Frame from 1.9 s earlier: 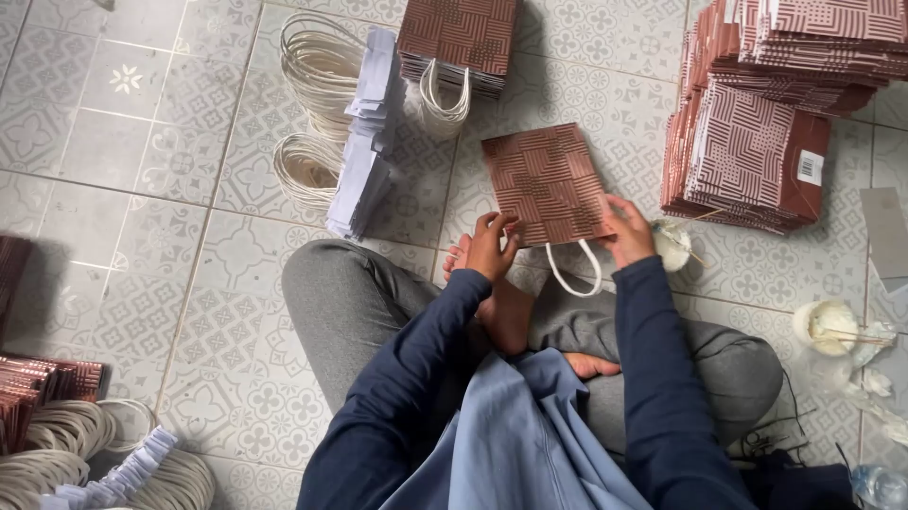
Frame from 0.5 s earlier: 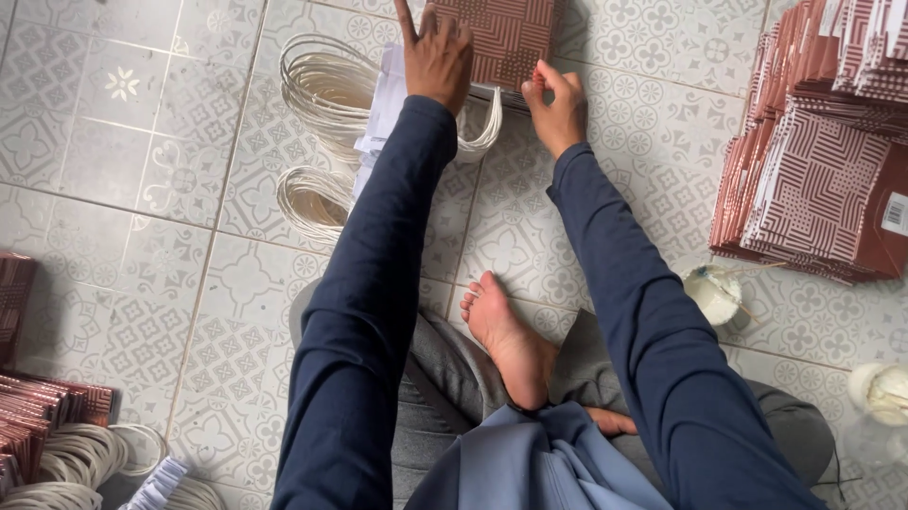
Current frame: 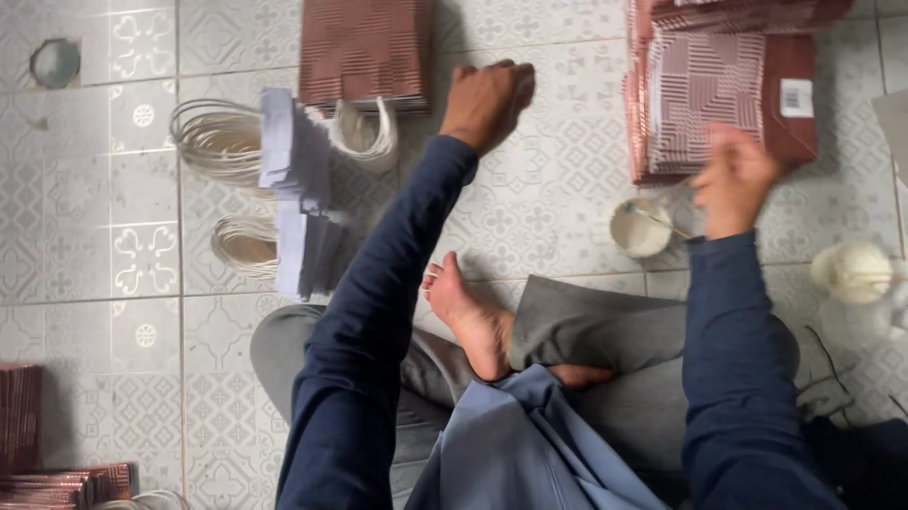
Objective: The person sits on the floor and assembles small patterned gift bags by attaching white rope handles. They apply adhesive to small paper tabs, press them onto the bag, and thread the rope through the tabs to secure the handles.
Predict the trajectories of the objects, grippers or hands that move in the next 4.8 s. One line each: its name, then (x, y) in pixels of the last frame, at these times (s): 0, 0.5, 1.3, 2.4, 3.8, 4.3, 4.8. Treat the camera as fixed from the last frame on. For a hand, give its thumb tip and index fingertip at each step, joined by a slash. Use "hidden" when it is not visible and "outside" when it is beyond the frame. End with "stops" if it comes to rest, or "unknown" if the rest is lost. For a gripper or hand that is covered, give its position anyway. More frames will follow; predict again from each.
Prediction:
patterned paper bag with barcode: (729, 99) (720, 98) (758, 77) (451, 212) stops
left hand: (525, 83)/(522, 98) (641, 168)/(658, 134) (639, 147)/(643, 111) (452, 273)/(444, 255) (282, 282)/(245, 289) (260, 275)/(213, 277) (273, 282)/(241, 277)
right hand: (718, 130)/(710, 126) (786, 151)/(817, 141) (781, 127)/(805, 118) (427, 255)/(406, 233) (289, 237)/(292, 217) (286, 229)/(280, 211) (281, 229)/(276, 210)

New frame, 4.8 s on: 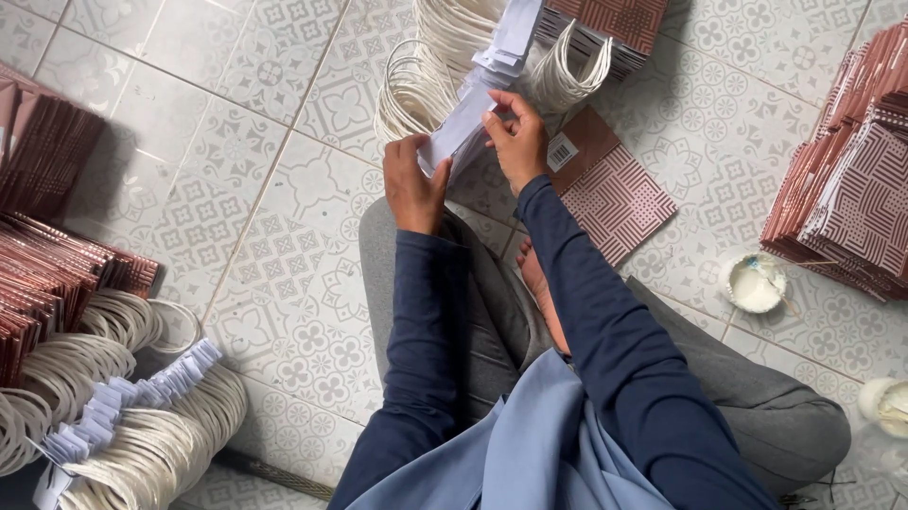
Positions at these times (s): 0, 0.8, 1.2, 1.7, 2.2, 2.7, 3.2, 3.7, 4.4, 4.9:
white rope handle with paper tab: (447, 122) (643, 279) (648, 258) (646, 248) (647, 242) (653, 234) (617, 228) (609, 246) (621, 248) (620, 251)
thin glue brush with blue tip: (775, 285) (775, 287) (775, 288) (812, 276) (800, 281) (829, 275) (847, 274) (843, 281) (688, 273) (686, 288)
left hand: (447, 161)/(424, 140) (639, 308)/(628, 303) (644, 291)/(646, 269) (639, 256)/(641, 261) (637, 249)/(640, 255) (640, 242)/(647, 248) (634, 240)/(636, 232) (643, 234)/(639, 238) (651, 229)/(657, 229) (652, 234)/(659, 234)
right hand: (486, 114)/(488, 93) (699, 290)/(710, 264) (777, 306)/(781, 303) (807, 281)/(809, 271) (793, 283)/(794, 275) (860, 291)/(851, 283) (879, 300)/(879, 296) (879, 304)/(872, 296) (720, 279)/(717, 275) (694, 288)/(688, 286)

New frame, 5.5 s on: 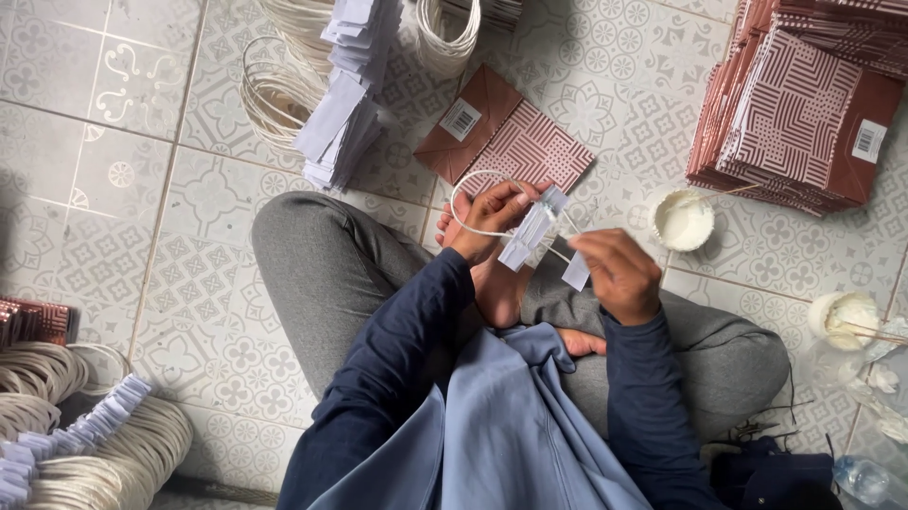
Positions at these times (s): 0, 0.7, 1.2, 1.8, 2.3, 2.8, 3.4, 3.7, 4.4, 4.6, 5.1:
white rope handle with paper tab: (512, 218) (514, 217) (513, 216) (513, 216) (514, 218) (532, 226) (646, 150) stops
white rope handle with paper tab: (567, 258) (567, 258) (567, 258) (567, 258) (567, 258) (567, 258) (567, 258) (567, 258) (588, 242) (582, 216) (568, 215)
thin glue brush with blue tip: (570, 227) (575, 226) (563, 243) (561, 252) (571, 252) (740, 203) (767, 211) (718, 220) (728, 213) (718, 212) (725, 213)
left hand: (533, 190)/(544, 187) (532, 187)/(543, 185) (532, 188)/(541, 185) (532, 189)/(540, 186) (535, 191)/(542, 187) (554, 200)/(559, 206) (601, 134)/(604, 116) (602, 179)/(617, 158) (581, 242)/(588, 240) (570, 222)/(571, 224) (573, 220)/(574, 220)
right hand: (580, 241)/(569, 242) (601, 232)/(592, 230) (585, 243)/(575, 242) (579, 249)/(572, 251) (584, 253)/(577, 255) (797, 208)/(798, 210) (783, 213)/(787, 212) (718, 217)/(722, 209) (743, 215)/(745, 210) (730, 213)/(733, 209) (743, 214)/(742, 216)

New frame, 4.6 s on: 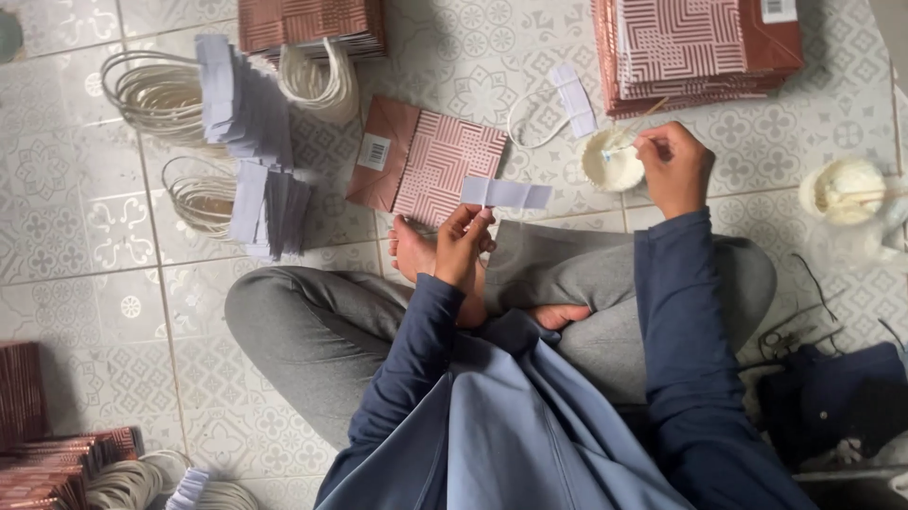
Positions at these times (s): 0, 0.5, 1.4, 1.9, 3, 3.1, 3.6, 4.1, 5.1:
white rope handle with paper tab: (502, 200) (476, 207) (481, 184) (477, 182) (465, 182) stops
thin glue brush with blue tip: (630, 144) (632, 144) (643, 131) (528, 185) (474, 236) (474, 240) (496, 211) (522, 175) (498, 194)
left hand: (487, 211)/(489, 213) (475, 212)/(477, 212) (476, 215)/(469, 194) (473, 220)/(451, 176) (453, 204)/(445, 202) (452, 203)/(443, 201) (452, 203)/(445, 201) stops
right hand: (642, 141)/(643, 136) (648, 139)/(649, 140) (684, 129)/(688, 126) (546, 183)/(549, 179) (485, 242)/(484, 246) (488, 241)/(486, 243) (504, 220)/(501, 227) (541, 171)/(540, 177) (505, 207)/(502, 213)

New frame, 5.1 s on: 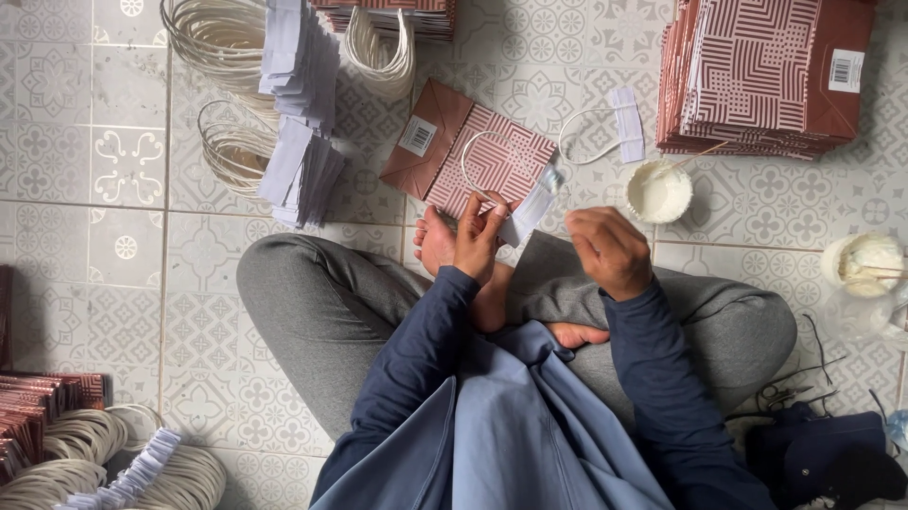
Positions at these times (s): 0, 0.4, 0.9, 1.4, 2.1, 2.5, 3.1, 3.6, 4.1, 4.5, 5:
white rope handle with paper tab: (512, 187) (514, 185) (504, 182) (501, 179) (502, 179) (504, 180) (503, 181) (505, 179) (515, 184) (543, 207) (616, 226)
thin glue brush with blue tip: (563, 205) (555, 220) (525, 237) (554, 213) (556, 211) (559, 210) (685, 192) (679, 192) stops
left hand: (503, 206)/(496, 203) (502, 205)/(496, 201) (492, 203)/(487, 199) (492, 200)/(486, 196) (494, 201)/(488, 197) (495, 201)/(490, 197) (486, 204)/(461, 202) (494, 200)/(492, 189) (501, 204)/(498, 192) (525, 220)/(527, 212) (557, 238)/(576, 257)
right hand: (567, 219)/(564, 226) (576, 214)/(578, 213) (532, 261)/(529, 258) (581, 216)/(583, 210) (583, 213)/(589, 210) (587, 209)/(595, 212) (710, 207)/(713, 205) (711, 213)/(706, 202) (702, 214)/(704, 202) (697, 193)/(704, 165) (611, 185)/(631, 176)

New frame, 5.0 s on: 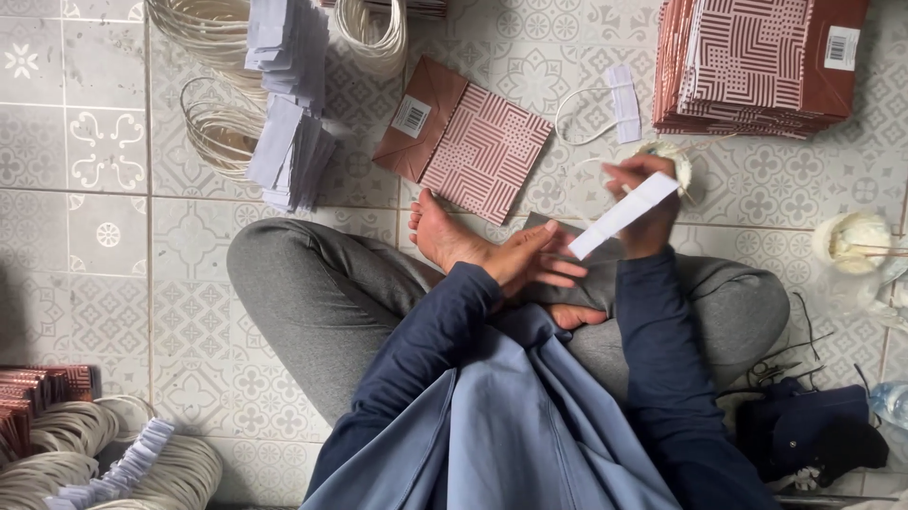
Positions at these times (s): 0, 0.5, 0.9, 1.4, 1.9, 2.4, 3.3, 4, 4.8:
white rope handle with paper tab: (616, 208) (647, 169) (556, 208) (531, 189) stops
left hand: (557, 220)/(575, 241) (515, 186)/(508, 159) (505, 174)/(497, 169) (500, 172)/(496, 169) (509, 177)/(505, 178) (509, 179)/(505, 179) (512, 180)/(506, 181) stops
right hand: (611, 166)/(631, 156) (651, 164)/(665, 166) (570, 188)/(562, 184) (543, 160)/(541, 156) (542, 167)/(537, 165) stops

